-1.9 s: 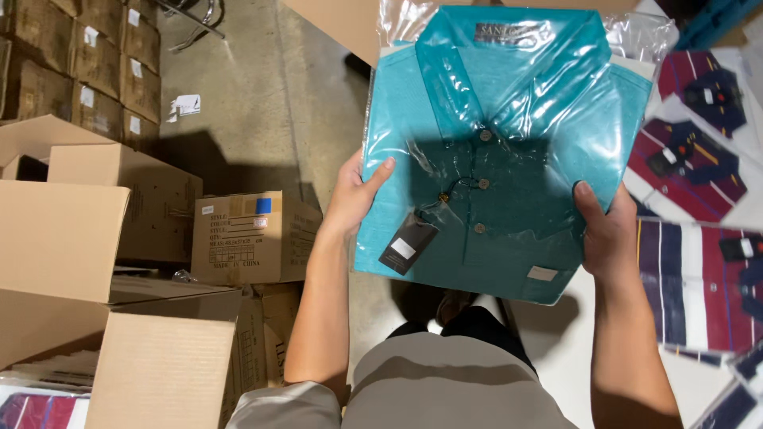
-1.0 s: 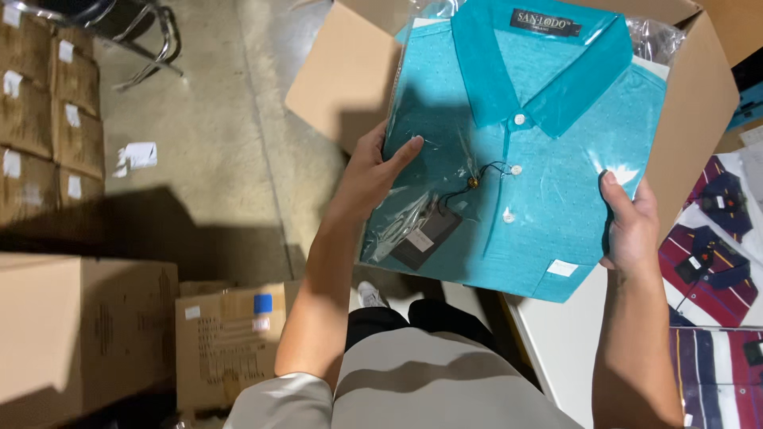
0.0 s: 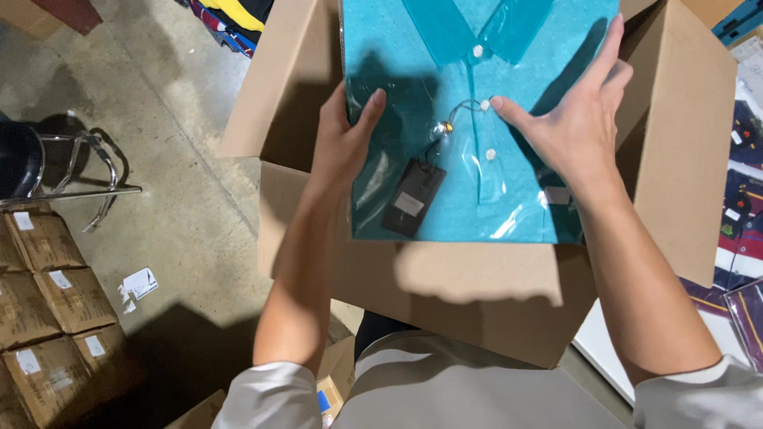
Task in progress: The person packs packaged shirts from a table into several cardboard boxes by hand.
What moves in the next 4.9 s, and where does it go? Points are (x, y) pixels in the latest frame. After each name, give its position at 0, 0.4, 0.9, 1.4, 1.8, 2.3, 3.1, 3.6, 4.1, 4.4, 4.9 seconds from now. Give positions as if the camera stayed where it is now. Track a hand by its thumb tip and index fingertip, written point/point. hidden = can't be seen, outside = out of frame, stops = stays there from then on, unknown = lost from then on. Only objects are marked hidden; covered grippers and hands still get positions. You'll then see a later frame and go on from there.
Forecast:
teal polo shirt in plastic bag: (475, 101) (418, 114) (408, 127) stops
left hand: (380, 93)/(383, 80) (360, 87)/(341, 64) (391, 122)/(397, 111) (397, 108)/(407, 91) (538, 312)/(551, 304) outside (680, 373)/(674, 368) (653, 321)/(636, 315) (664, 338)/(645, 336) (684, 334)/(669, 333) (745, 301)/(728, 294)
right hand: (493, 104)/(623, 22) (483, 93)/(494, 96) (447, 118)/(481, 115) (453, 154)/(470, 141) (621, 373)/(615, 353) outside outside outside outside outside outside

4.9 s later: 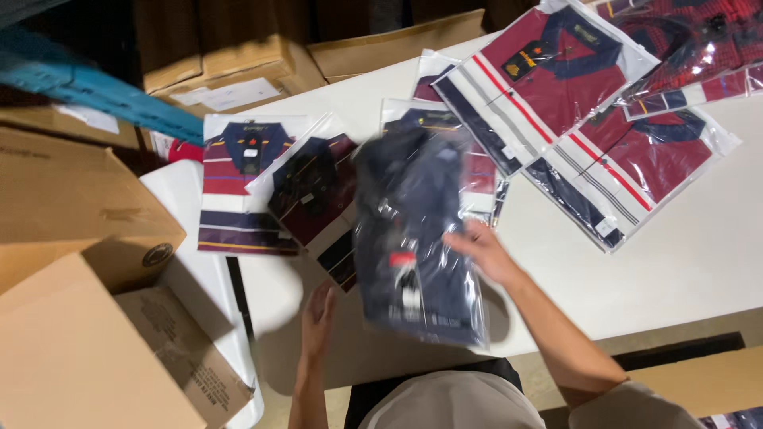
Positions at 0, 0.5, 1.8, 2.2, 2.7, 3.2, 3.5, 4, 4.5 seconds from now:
navy dress shirt in plastic bag: (417, 238) (302, 383) outside outside outside outside outside outside outside
left hand: (330, 296)/(334, 285) (232, 397)/(262, 389) outside outside outside outside outside outside outside/(729, 426)
right hand: (445, 237)/(443, 238) (361, 341)/(365, 325) outside outside outside outside outside outside (672, 424)/(662, 421)

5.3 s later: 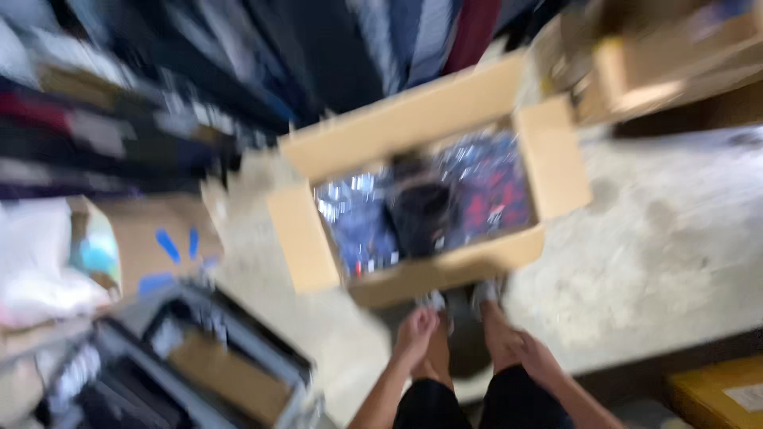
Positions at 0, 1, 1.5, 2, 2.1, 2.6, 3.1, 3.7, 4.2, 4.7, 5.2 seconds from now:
left hand: (434, 315)/(435, 316) outside outside outside outside outside outside outside outside unknown
right hand: (509, 344)/(508, 331) outside outside outside outside outside outside outside outside outside unknown

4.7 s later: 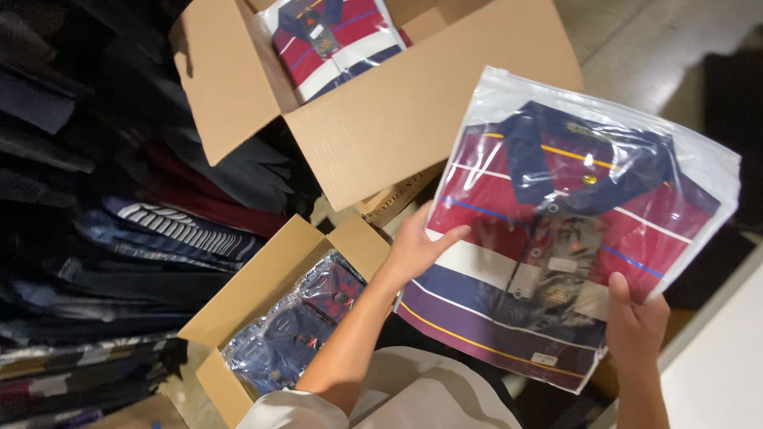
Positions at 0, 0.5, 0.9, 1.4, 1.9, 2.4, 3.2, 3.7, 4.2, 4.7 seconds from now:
bagged multi-striped polo shirt: (554, 232) (414, 53) outside (347, 47) (346, 35) stops
bagged burgundy polo shirt with white band and red stripe: hidden hidden hidden hidden hidden hidden outside outside outside (751, 192)
left hand: (467, 228)/(461, 204) (344, 57)/(325, 58) (329, 35)/(277, 9) (354, 78)/(336, 63) outside (623, 124)/(631, 125) (676, 371)/(663, 366) (704, 393)/(691, 389) outside (682, 144)/(659, 148)
right hand: (620, 276)/(617, 279) (482, 35)/(484, 36) outside (361, 28)/(378, 32) (406, 1)/(409, 3) (652, 237)/(638, 244) outside outside outside outside

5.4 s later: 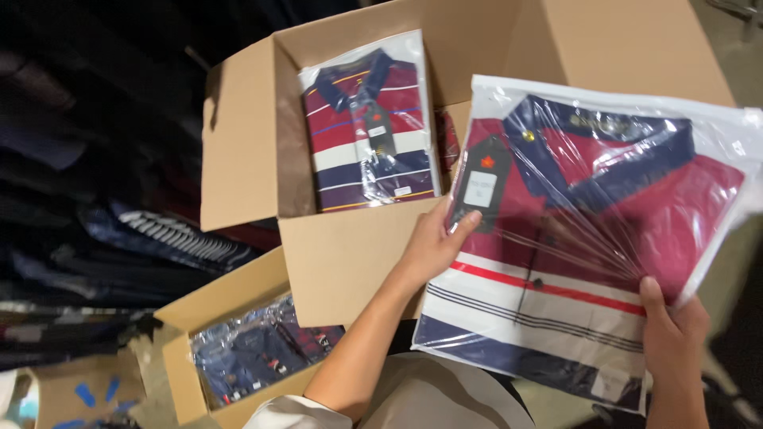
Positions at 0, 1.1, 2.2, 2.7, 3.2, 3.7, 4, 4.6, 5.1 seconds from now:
bagged burgundy polo shirt with white band and red stripe: (572, 244) (377, 125) (373, 120) stops
left hand: (477, 214)/(474, 185) (363, 156)/(345, 116) (560, 314)/(572, 301) outside outside outside outside outside outside
right hand: (649, 282)/(646, 284) (415, 129)/(430, 137) (603, 340)/(588, 331) outside outside outside outside outside outside

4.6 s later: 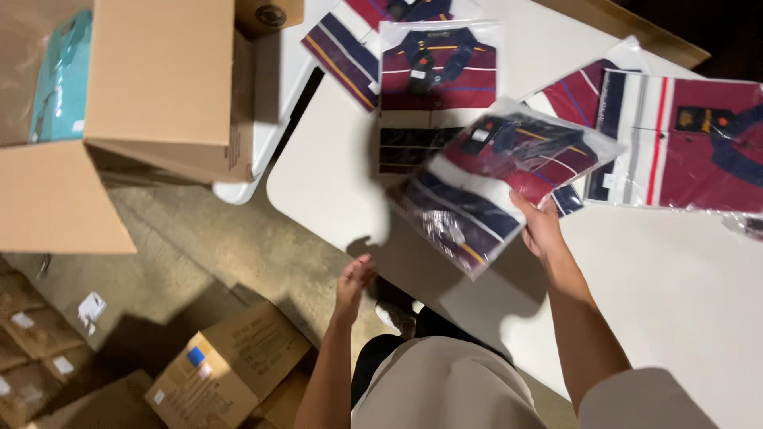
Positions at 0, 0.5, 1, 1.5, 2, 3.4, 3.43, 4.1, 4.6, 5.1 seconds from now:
bagged multi-striped polo shirt: (501, 185) (404, 280) outside outside outside outside outside outside hidden hidden
left hand: (360, 263)/(369, 257) (350, 282)/(355, 281) outside outside outside outside outside outside (349, 374)/(355, 366) (435, 328)/(437, 318)
right hand: (510, 189)/(518, 181) (444, 260)/(449, 233) (309, 346)/(305, 330) outside outside outside outside (269, 393)/(275, 365) (531, 341)/(532, 336) (527, 364)/(529, 358)

